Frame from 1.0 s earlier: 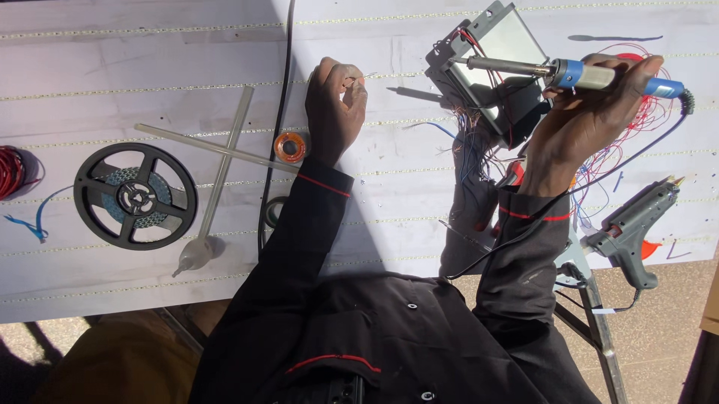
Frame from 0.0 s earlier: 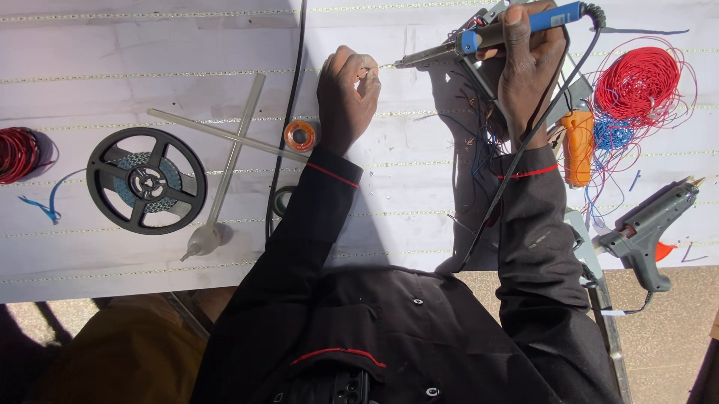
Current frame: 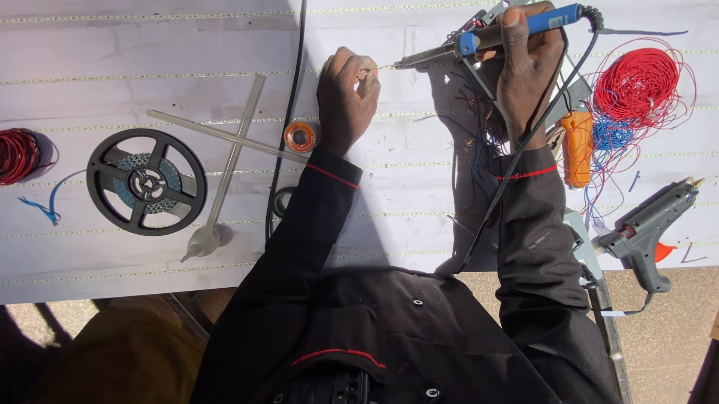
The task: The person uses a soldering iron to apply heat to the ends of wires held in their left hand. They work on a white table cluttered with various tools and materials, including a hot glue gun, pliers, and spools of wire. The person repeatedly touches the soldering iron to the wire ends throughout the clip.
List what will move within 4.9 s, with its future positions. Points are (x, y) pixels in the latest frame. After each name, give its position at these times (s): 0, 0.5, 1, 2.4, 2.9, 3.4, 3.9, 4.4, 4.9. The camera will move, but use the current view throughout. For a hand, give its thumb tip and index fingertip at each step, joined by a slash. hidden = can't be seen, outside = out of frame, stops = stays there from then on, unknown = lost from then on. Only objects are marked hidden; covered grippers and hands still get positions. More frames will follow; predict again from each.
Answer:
right hand: (512, 15)/(506, 27) (507, 18)/(502, 29) (506, 17)/(500, 23) (509, 22)/(508, 16) (506, 24)/(508, 21) (505, 26)/(512, 16) (510, 31)/(517, 20) stops

